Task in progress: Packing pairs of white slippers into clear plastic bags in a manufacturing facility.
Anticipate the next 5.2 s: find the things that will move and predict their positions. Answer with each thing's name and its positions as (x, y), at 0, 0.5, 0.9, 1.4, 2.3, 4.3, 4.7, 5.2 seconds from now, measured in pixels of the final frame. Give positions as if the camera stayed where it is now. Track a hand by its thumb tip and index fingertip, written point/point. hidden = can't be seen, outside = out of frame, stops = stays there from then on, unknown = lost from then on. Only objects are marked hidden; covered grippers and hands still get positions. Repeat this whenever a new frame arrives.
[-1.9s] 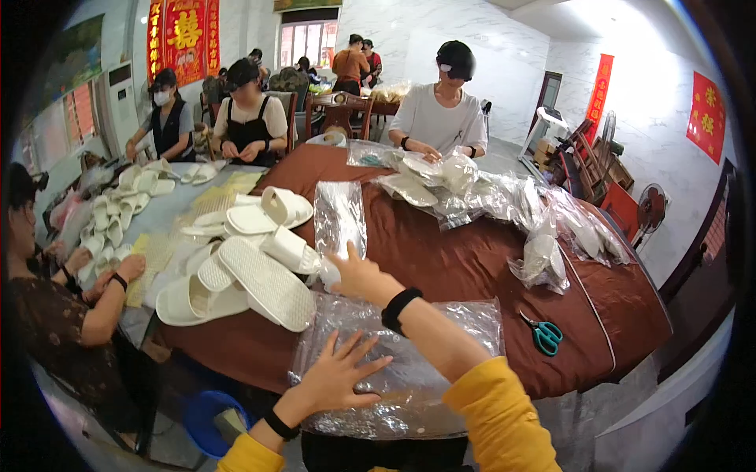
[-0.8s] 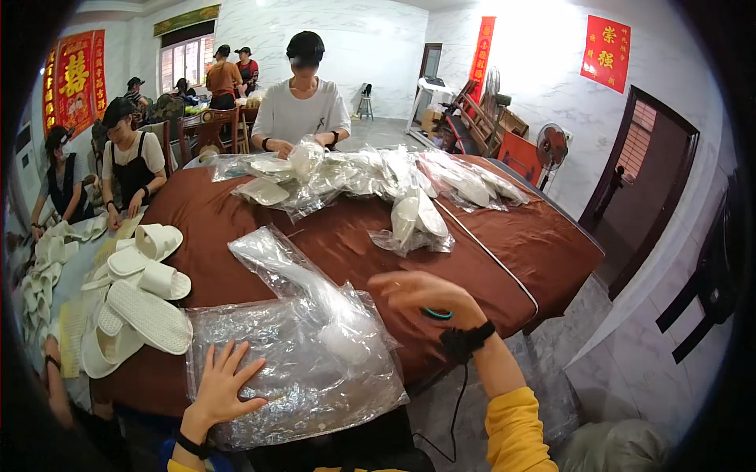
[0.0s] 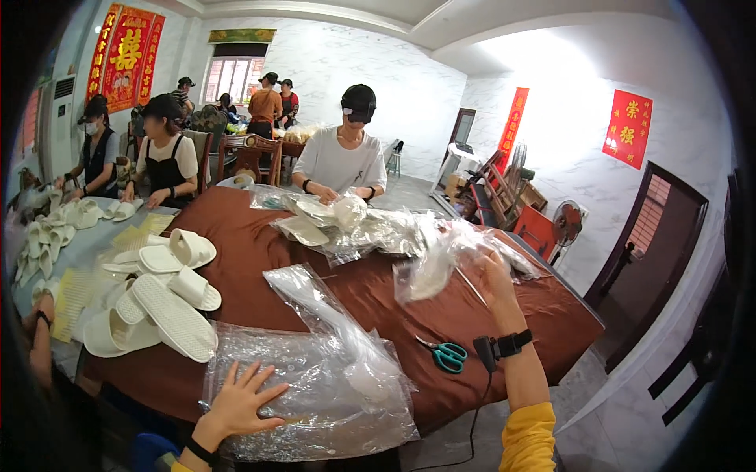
long clear packet of white ties: (337, 324) (337, 324) (337, 324) hidden hidden (347, 286) (330, 315) (328, 323)
clear plastic bag: (435, 265) (305, 336) (311, 337) (262, 293) (289, 311) (299, 384) (287, 397) (287, 397)
white slipper: (449, 250) (309, 312) (319, 313) (247, 262) (204, 255) hidden hidden hidden
white slipper: (428, 275) (314, 356) (322, 358) (283, 317) (216, 268) stops
left hand: (287, 425)/(288, 389) (289, 426)/(287, 390) (292, 427)/(291, 391) (294, 425)/(294, 388) (293, 424)/(295, 385) (339, 416)/(337, 392) (288, 374)/(295, 363) (155, 314)/(164, 300)
right hand: (477, 260)/(475, 246) (394, 347)/(378, 340) (373, 330)/(372, 315) (285, 216)/(277, 203) (382, 324)/(374, 291) (392, 290)/(385, 276) (377, 396)/(375, 362) (368, 398)/(368, 363)

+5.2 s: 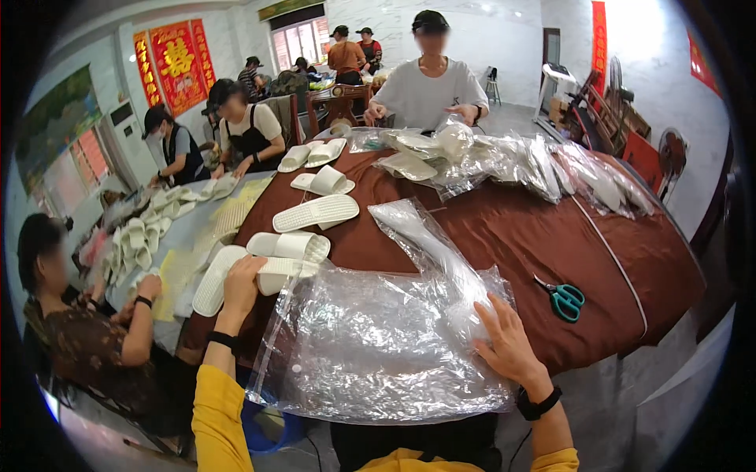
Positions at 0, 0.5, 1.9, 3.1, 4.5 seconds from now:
white slipper: (278, 275) (220, 210) (441, 331) (383, 351) (408, 332)
white slipper: (289, 247) (289, 247) (329, 311) (349, 341) (353, 336)
left hand: (254, 275)/(263, 259) (210, 215)/(209, 224) (318, 304)/(339, 300) (328, 357)/(324, 316) (355, 365)/(347, 343)
right hand: (476, 345)/(479, 305) (424, 390)/(393, 375) (473, 364)/(466, 338) (382, 413)/(408, 367) (415, 372)/(417, 360)

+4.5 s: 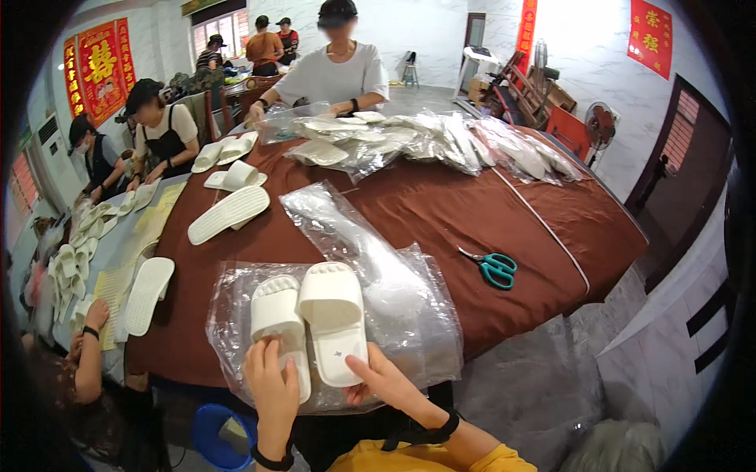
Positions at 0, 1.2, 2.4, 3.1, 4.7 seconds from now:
white slipper: (334, 322) (352, 319) stops
thin plastic tie: hidden hidden hidden (538, 306) (338, 340)
left hand: (290, 364)/(277, 342) (367, 373)/(349, 340) (370, 372)/(350, 341) (375, 372)/(354, 343) (324, 368)/(321, 361)
right hand: (350, 362)/(351, 349) (441, 295)/(443, 292) (471, 315)/(453, 303) (576, 313)/(577, 292) (366, 344)/(365, 336)

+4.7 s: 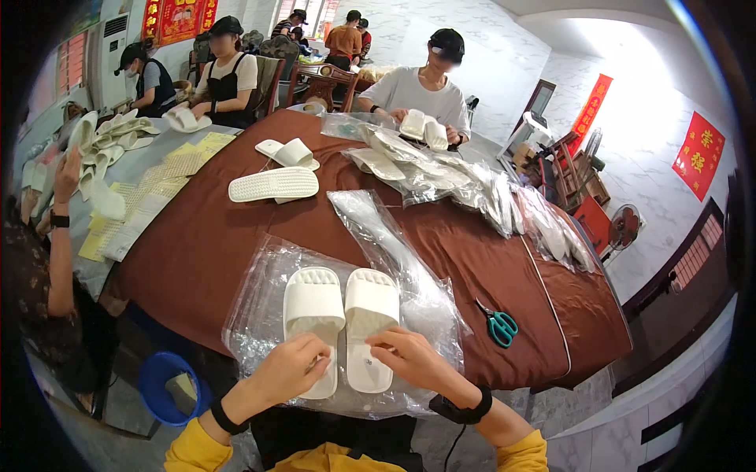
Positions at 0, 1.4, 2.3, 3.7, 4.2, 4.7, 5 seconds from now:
thin plastic tie: (348, 345) hidden (385, 255) (315, 281) (320, 279) (326, 267) (325, 271)
left hand: (326, 366)/(325, 359) (356, 339)/(335, 314) (354, 339)/(332, 315) (245, 310)/(252, 314) (314, 282)/(318, 276) stops
right hand: (374, 356)/(373, 348) (399, 260)/(395, 257) (385, 257)/(394, 265) (321, 275)/(319, 275) (327, 280)/(322, 273) (335, 272)/(338, 260) (336, 271)/(333, 265)

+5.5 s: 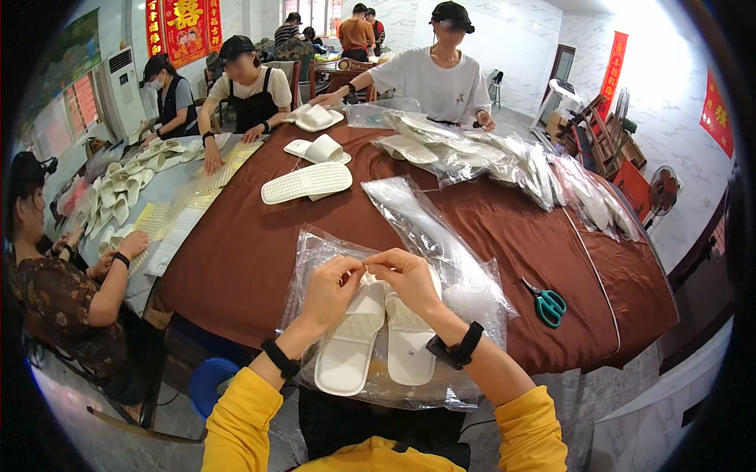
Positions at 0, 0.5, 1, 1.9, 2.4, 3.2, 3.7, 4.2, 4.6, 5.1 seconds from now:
white slipper: (412, 328) (412, 328) (412, 328) (412, 328) (390, 314) (234, 239) stops
white slipper: (351, 333) (351, 333) (351, 333) (351, 333) (333, 320) (202, 268) stops
clear plastic bag: hidden hidden hidden hidden hidden (590, 196) (590, 196) (592, 203) (611, 227) (608, 318)
white slipper: hidden hidden hidden hidden hidden hidden (589, 199) (593, 205) (610, 234) (605, 320)
white slipper: hidden hidden hidden hidden hidden hidden hidden hidden (616, 262) (611, 303)
bagged pair of pink slippers: (587, 196) (587, 196) (587, 196) (587, 196) (587, 196) (587, 196) (587, 196) (580, 191) (581, 219) (557, 268)
thin plastic tie: (364, 264) (360, 264) (363, 268) (363, 264) (303, 249) hidden hidden hidden hidden hidden
left hand: (359, 272)/(361, 269) (355, 270)/(355, 269) (355, 272)/(355, 270) (353, 269)/(353, 269) (285, 243)/(286, 245) (444, 308)/(469, 278) (405, 340)/(412, 308) (406, 348)/(407, 321) (408, 343)/(412, 315) (406, 337)/(418, 308)
right hand: (373, 269)/(368, 262) (372, 269)/(366, 261) (369, 269)/(373, 264) (373, 266)/(373, 250) (429, 345)/(443, 310) (465, 343)/(454, 312) (577, 241)/(577, 238) (582, 229)/(582, 230) (564, 249)/(559, 238) (606, 313)/(623, 305)

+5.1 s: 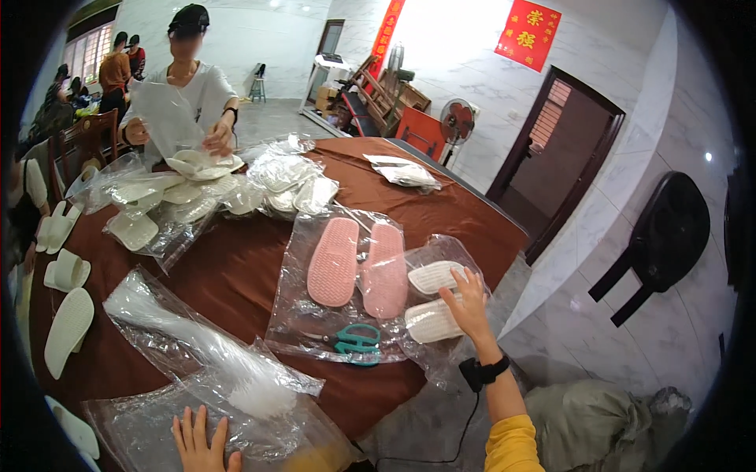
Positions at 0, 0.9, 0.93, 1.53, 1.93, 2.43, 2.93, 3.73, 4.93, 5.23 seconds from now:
long clear packet of white ties: (207, 348) (207, 348) (207, 348) (207, 348) (207, 348) (207, 348) (192, 321) (190, 343) stops
clear plastic bag: (443, 304) (380, 256) (341, 247) (150, 294) (210, 431) (220, 437) (219, 430) stops
white slipper: (439, 319) (279, 364) (247, 360) (60, 379) stops
white slipper: (438, 277) (417, 243) (388, 226) (80, 327) stops
bagged pair of pink slippers: (354, 271) (354, 271) (354, 271) (354, 271) (354, 271) (354, 271) (354, 271) (351, 255) (357, 190) (129, 169)
left hand: (236, 455)/(223, 423) (250, 440)/(230, 407) (249, 441)/(229, 408) (218, 428)/(206, 403) (102, 445)/(96, 427) outside/(206, 455) outside/(237, 453) outside/(230, 444) outside/(240, 448) (270, 470)/(245, 439)
right hand: (437, 297)/(455, 275) (453, 210)/(449, 177) (431, 193)/(429, 161) (234, 316)/(200, 277) (274, 437)/(258, 391) (291, 450)/(267, 419) (272, 362)/(258, 341) (355, 314)/(351, 303) (368, 118)/(356, 125) (70, 64)/(75, 64)

